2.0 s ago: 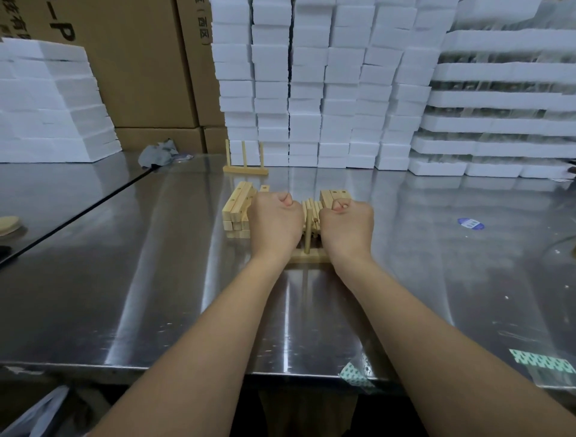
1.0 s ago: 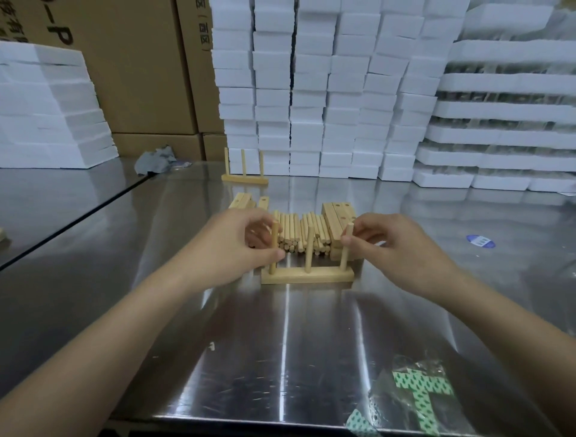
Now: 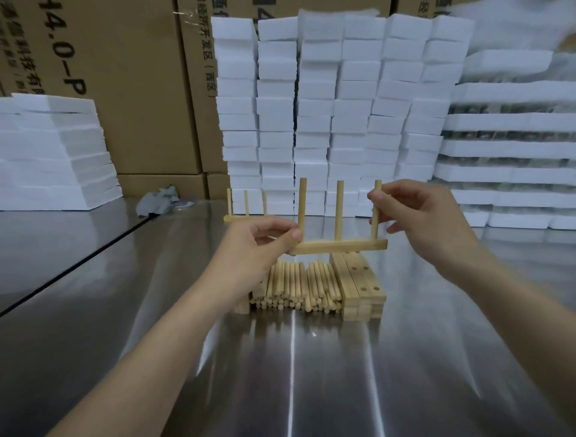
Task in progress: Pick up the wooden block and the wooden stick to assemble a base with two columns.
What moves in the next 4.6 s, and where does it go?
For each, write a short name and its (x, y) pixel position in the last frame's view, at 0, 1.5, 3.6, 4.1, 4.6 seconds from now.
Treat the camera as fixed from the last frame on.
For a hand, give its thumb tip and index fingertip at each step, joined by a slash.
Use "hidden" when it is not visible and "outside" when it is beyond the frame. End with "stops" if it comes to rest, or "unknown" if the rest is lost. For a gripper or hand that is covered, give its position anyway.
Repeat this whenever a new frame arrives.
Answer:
wooden base with three pegs: (338, 232) (294, 216) stops
left hand: (297, 229)/(302, 228) (219, 231)/(229, 238) unknown
right hand: (375, 191)/(370, 196) (319, 200)/(321, 205) unknown

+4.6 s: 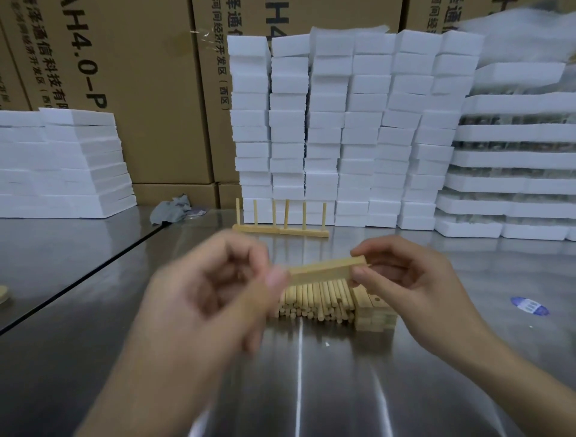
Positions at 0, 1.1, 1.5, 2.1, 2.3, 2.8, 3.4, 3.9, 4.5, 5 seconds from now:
wooden block with three holes: hidden (302, 342) (310, 319) (308, 316) (308, 315) (311, 338) (308, 333) (308, 333) (322, 314) (326, 313)

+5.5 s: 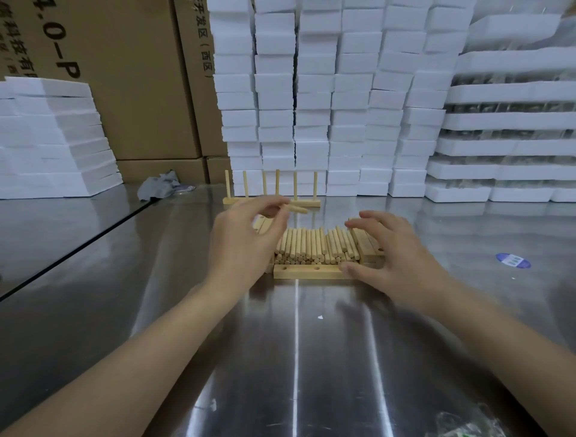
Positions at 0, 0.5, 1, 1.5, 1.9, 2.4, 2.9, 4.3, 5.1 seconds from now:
wooden block with three holes: (316, 271) (316, 271) (316, 271) (316, 271) (316, 271) (316, 271) (317, 283) (353, 278) (359, 273)
round wooden stick: (293, 208) (317, 210) (334, 213) (335, 218) (331, 219) (344, 219) (374, 200) (392, 209) (389, 211)
left hand: (284, 209)/(289, 202) (280, 207)/(292, 201) (305, 226)/(302, 213) (303, 228)/(301, 218) (297, 227)/(299, 216) (305, 247)/(310, 234) (290, 277)/(303, 272) (334, 278)/(328, 264) (342, 268)/(333, 262)
right hand: (343, 265)/(346, 222) (350, 228)/(347, 226) (369, 213)/(366, 215) (359, 221)/(361, 214) (362, 220)/(357, 215) (363, 224)/(351, 222) (375, 217)/(371, 206) (388, 216)/(388, 216) (384, 218)/(387, 218)

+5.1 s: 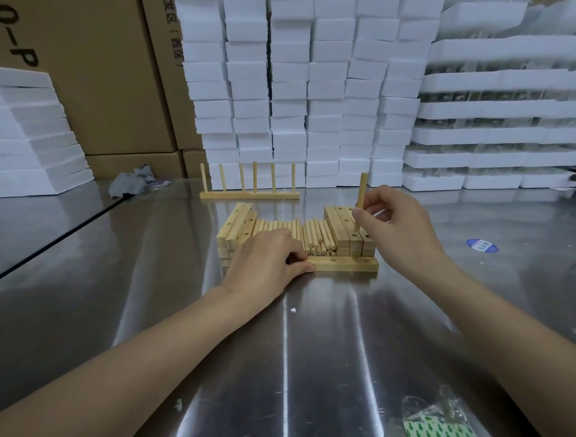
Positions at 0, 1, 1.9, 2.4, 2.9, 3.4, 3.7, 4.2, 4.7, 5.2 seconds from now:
wooden block with three holes: (333, 264) (296, 262) (298, 253) (297, 257) (297, 257) (298, 257) (295, 275) (319, 279) (312, 279) (310, 279)
round wooden stick: (361, 201) (361, 201) (358, 203) (367, 207) (371, 203) (369, 202) (365, 198) (312, 247) (294, 249) (295, 247)
left hand: (317, 259)/(308, 254) (276, 249)/(261, 256) (275, 242)/(264, 247) (221, 208)/(227, 217) (260, 216)/(254, 196) (288, 260)/(290, 243) (281, 274)/(283, 264) (303, 282)/(301, 261) (292, 279)/(291, 276) (292, 283)/(291, 276)
right hand: (356, 208)/(359, 208) (358, 208)/(361, 208) (354, 209)/(358, 210) (362, 212)/(363, 216) (368, 205)/(368, 207) (365, 205)/(364, 207) (364, 202)/(362, 206) (310, 247)/(317, 243) (295, 250)/(295, 242) (294, 248)/(294, 240)

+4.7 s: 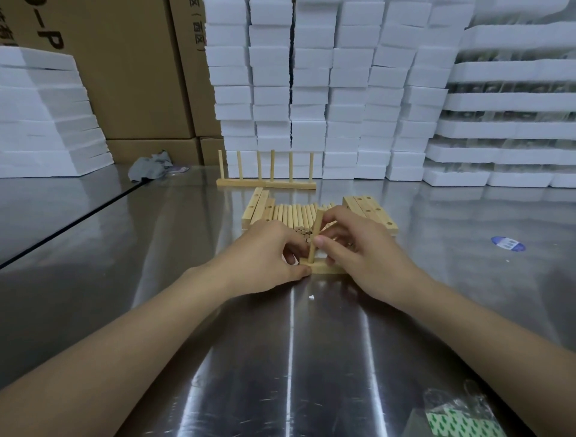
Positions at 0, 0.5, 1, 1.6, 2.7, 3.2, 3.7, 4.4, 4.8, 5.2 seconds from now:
wooden block with three holes: (331, 268) (329, 268) (326, 267) (321, 270) (318, 272) (320, 270) (340, 249) (318, 207) (319, 198) (323, 198)
round wooden stick: (315, 236) (316, 235) (316, 235) (314, 236) (314, 237) (314, 238) (348, 192) (332, 213) (330, 204) (332, 204)
left hand: (310, 267)/(309, 264) (311, 271)/(309, 264) (312, 270)/(314, 262) (313, 199)/(337, 217) (314, 207)/(339, 216) (314, 210)/(331, 206) (329, 216)/(327, 208) (316, 211)/(329, 236) (313, 200)/(321, 228) (317, 200)/(323, 230)
right hand: (315, 237)/(316, 230) (314, 236)/(315, 228) (314, 238)/(313, 231) (309, 247)/(303, 246) (307, 252)/(304, 252) (309, 250)/(310, 252) (334, 201)/(334, 197) (338, 202)/(347, 239) (335, 204)/(344, 231) (336, 206)/(349, 235)

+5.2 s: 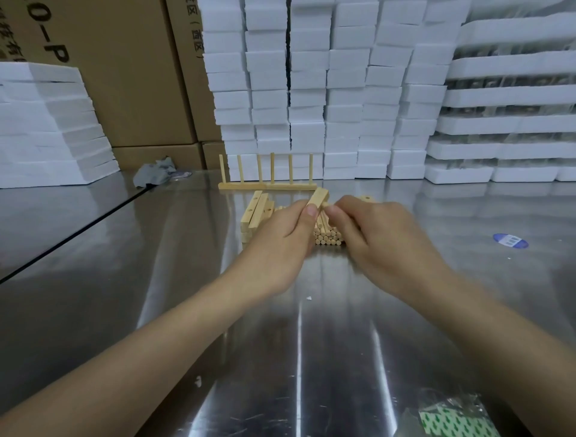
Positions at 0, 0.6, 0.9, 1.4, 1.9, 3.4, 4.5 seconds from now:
wooden block with three holes: (316, 201) (316, 197) (315, 213) (331, 218) (320, 211) (309, 195) (290, 195)
round wooden stick: (326, 206) (326, 203) (330, 223) (340, 231) (334, 219) (321, 214) (287, 138)
left hand: (311, 202)/(318, 232) (309, 202)/(326, 216) (310, 215)/(312, 244) (326, 229)/(335, 201) (319, 217)/(336, 225) (299, 200)/(321, 192) (267, 171)/(261, 171)
right hand: (329, 208)/(344, 236) (334, 196)/(348, 234) (334, 207)/(338, 244) (333, 262)/(352, 253) (339, 238)/(347, 248) (320, 202)/(339, 234) (355, 237)/(354, 230)

